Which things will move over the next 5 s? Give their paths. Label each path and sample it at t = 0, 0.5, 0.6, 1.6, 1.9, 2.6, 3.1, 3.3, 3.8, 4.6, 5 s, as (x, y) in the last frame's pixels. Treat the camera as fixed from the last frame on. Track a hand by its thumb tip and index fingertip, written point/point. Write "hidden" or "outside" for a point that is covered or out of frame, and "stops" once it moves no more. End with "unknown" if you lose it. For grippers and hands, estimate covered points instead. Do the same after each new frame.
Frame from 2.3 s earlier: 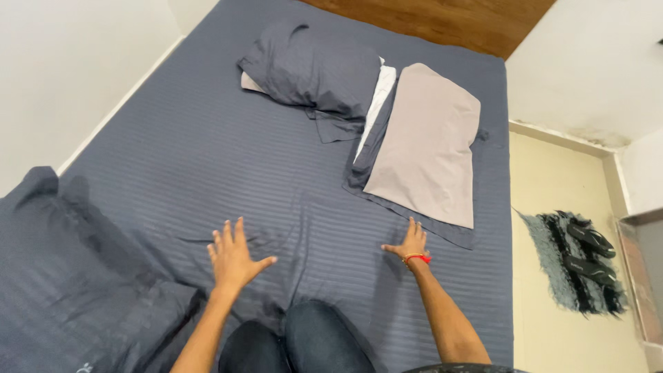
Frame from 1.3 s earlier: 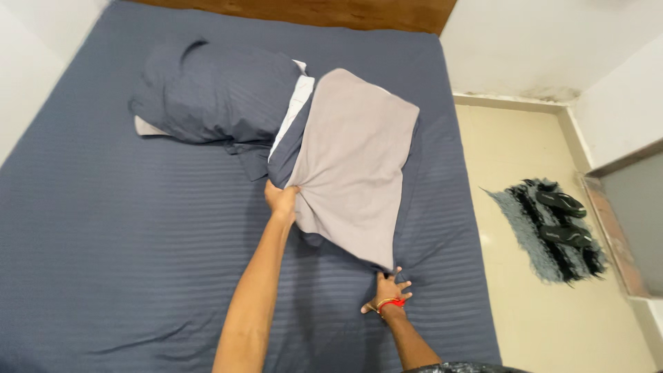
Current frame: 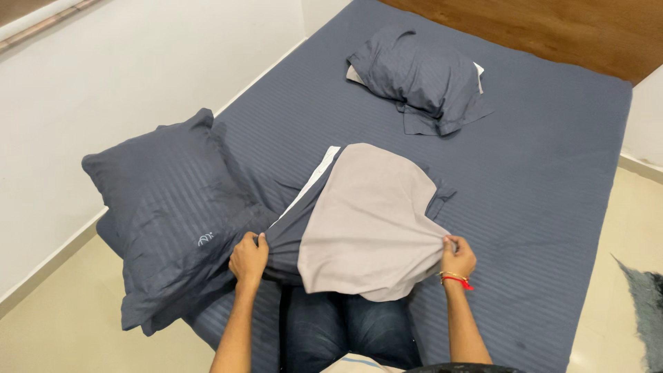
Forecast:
beige pillow cover: (368, 223) (328, 244) (321, 243) (274, 256) (268, 254) (225, 259) (205, 256) (204, 256) (206, 260) (224, 289) (210, 285)
white dotted pillow: (314, 181) (251, 220) (246, 222) (318, 300) (318, 300) (318, 300) (318, 300) (278, 252) (290, 320) (305, 341) (305, 341)
dark blue-grey pillowcase: (292, 228) (244, 271) (236, 271) (419, 244) (405, 238) (405, 238) (413, 235) (419, 232) stops
left hand: (264, 235)/(255, 236) (288, 279)/(275, 278) (275, 270)/(267, 268) (217, 261)/(188, 251) (280, 280)/(281, 265) (236, 288)/(235, 262) (194, 283)/(188, 269) (199, 271)/(189, 258) (200, 258)/(203, 246) (168, 292)/(157, 283) (246, 270)/(247, 272)
right hand: (447, 238)/(451, 238) (373, 251)/(381, 226) (369, 254)/(377, 225) (453, 261)/(475, 239) (358, 266)/(355, 235) (312, 228)/(310, 218) (366, 221)/(394, 199) (313, 262)/(337, 245) (347, 309)/(339, 291) (294, 267)/(287, 257) (277, 271)/(272, 257)

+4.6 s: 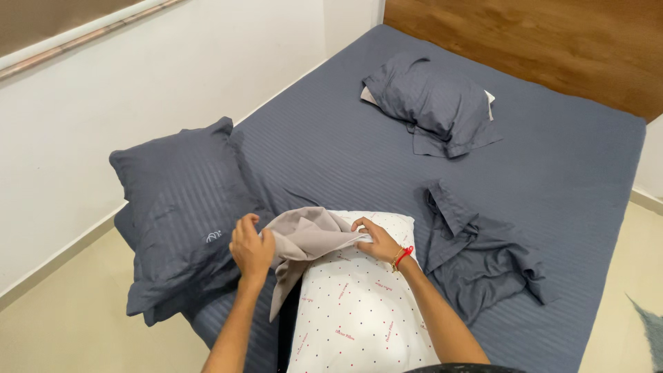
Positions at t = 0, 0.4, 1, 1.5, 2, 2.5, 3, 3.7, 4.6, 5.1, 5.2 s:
beige pillow cover: (306, 238) (295, 232) (317, 229) (315, 174) (349, 208) (342, 226) (342, 166) (344, 186) (342, 178) stops
white dotted pillow: (357, 306) (357, 306) (357, 306) (357, 306) (357, 306) (357, 306) (357, 306) (357, 306) (345, 258) (344, 267) (344, 270)
left hand: (263, 228)/(256, 219) (322, 233)/(322, 235) (260, 226)/(258, 219) (274, 132)/(277, 119) (309, 228)/(294, 217) (289, 264)/(291, 254) (298, 142)/(298, 120) (311, 214)/(309, 211) (310, 205)/(306, 202) (316, 222)/(313, 219) (318, 226)/(315, 222)
right hand: (359, 245)/(355, 234) (347, 239)/(346, 227) (392, 204)/(382, 190) (395, 153)/(392, 134) (411, 236)/(418, 224) (403, 270)/(402, 259) (417, 153)/(417, 137) (373, 227)/(383, 221) (326, 223)/(344, 215) (327, 221)/(345, 202) (332, 220)/(344, 199)

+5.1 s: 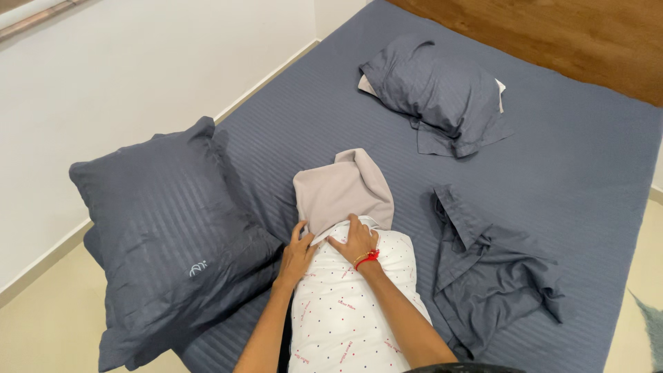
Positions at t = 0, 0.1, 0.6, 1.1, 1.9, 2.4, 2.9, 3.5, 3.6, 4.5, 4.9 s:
beige pillow cover: (344, 190) (345, 191) (342, 198) (349, 198) (350, 197) (343, 200) (349, 201) (358, 211) (357, 209) (350, 216) (353, 217)
white dotted pillow: (352, 303) (351, 304) (354, 300) (362, 300) (367, 296) (360, 296) (365, 300) (363, 303) (363, 305) (356, 306) (358, 311)
left hand: (317, 243)/(314, 239) (319, 248)/(316, 243) (310, 253)/(305, 247) (353, 240)/(350, 223) (376, 245)/(371, 234) (366, 234)/(361, 229) (363, 236)/(360, 231) (349, 244)/(349, 236) (349, 241)/(350, 235) (306, 253)/(302, 245) (309, 270)/(306, 265)
right hand: (328, 240)/(348, 217) (334, 237)/(346, 213) (389, 231)/(390, 219) (400, 228)/(404, 221) (400, 230)/(402, 224) (398, 222)/(396, 226) (408, 243)/(410, 229) (407, 272)/(416, 257) (407, 273)/(418, 260) (400, 266)/(409, 256) (406, 279)/(414, 256)

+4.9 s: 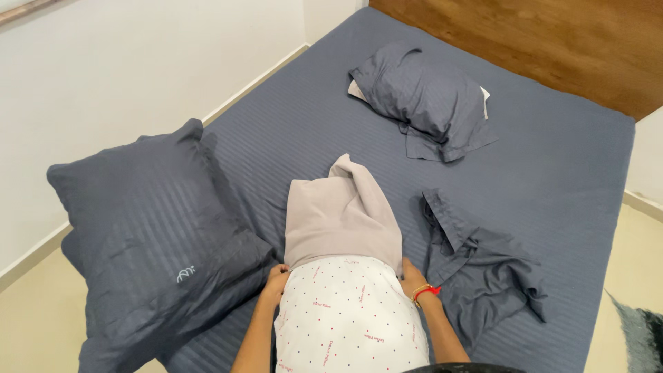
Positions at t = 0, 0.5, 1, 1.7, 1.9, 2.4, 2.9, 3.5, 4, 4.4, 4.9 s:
beige pillow cover: (342, 218) (329, 223) (328, 232) (334, 233) (338, 233) (335, 242) (342, 250) (343, 257) (335, 245) (331, 259) (335, 260)
white dotted pillow: (347, 311) (355, 325) (348, 347) (350, 333) (354, 332) (351, 337) (361, 350) (356, 346) (346, 338) (346, 350) (350, 351)
left hand: (298, 270)/(295, 266) (291, 283)/(285, 274) (307, 281)/(309, 279) (288, 286)/(281, 280) (293, 292)/(284, 286) (289, 313)/(281, 309) (283, 330)/(278, 317) (280, 316)/(268, 303) (291, 301)/(286, 290) (277, 328)/(266, 311) (280, 344)/(264, 330)
right hand: (394, 278)/(401, 255) (288, 345)/(292, 318) (331, 282)/(334, 272) (386, 286)/(390, 279) (387, 297)/(390, 290) (394, 315)/(399, 304) (424, 299)/(433, 279) (419, 303)/(420, 295) (391, 287)/(396, 274) (406, 305)/(413, 291) (409, 325)/(409, 303)

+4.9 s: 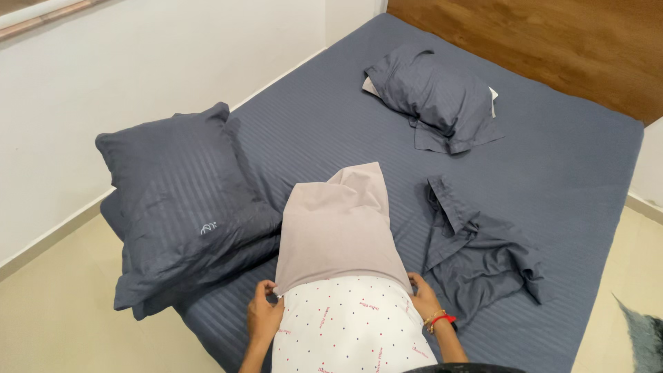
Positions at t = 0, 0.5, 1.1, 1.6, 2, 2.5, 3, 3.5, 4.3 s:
beige pillow cover: (338, 230) (337, 226) (337, 233) (336, 242) (334, 237) (336, 233) (337, 242) (338, 249) (338, 251)
left hand: (284, 298)/(271, 285) (286, 274)/(284, 273) (282, 295)/(280, 293) (291, 299)/(293, 294) (289, 302)/(293, 283) (313, 272)/(311, 274) (296, 275)/(295, 268) (288, 291)/(290, 292) (305, 285)/(299, 263)
right hand: (402, 293)/(403, 274) (390, 274)/(389, 267) (395, 298)/(394, 272) (409, 297)/(406, 288) (398, 285)/(391, 264) (370, 264)/(371, 262) (384, 269)/(386, 263) (389, 274)/(388, 272) (377, 276)/(379, 260)

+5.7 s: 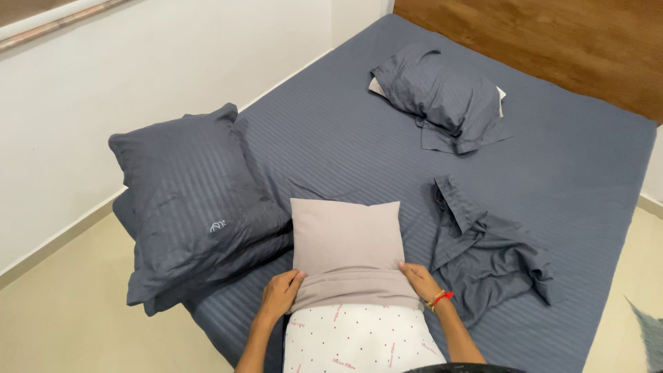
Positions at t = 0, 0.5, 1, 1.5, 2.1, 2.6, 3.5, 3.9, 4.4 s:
beige pillow cover: (349, 256) (346, 259) (348, 260) (350, 264) stops
left hand: (303, 273)/(300, 282) (316, 271)/(314, 269) (307, 278)/(302, 283) (300, 274)/(294, 289) (310, 294)/(310, 271) (311, 286)/(313, 283) (299, 286)/(296, 295) (301, 288)/(296, 293) (300, 284)/(296, 285)
right hand: (398, 265)/(407, 279) (373, 268)/(377, 264) (387, 272)/(389, 274) (406, 273)/(401, 287) (396, 280)/(396, 268) (377, 282)/(380, 278) (408, 277)/(408, 290) (407, 287)/(409, 295) (405, 283)/(403, 287)

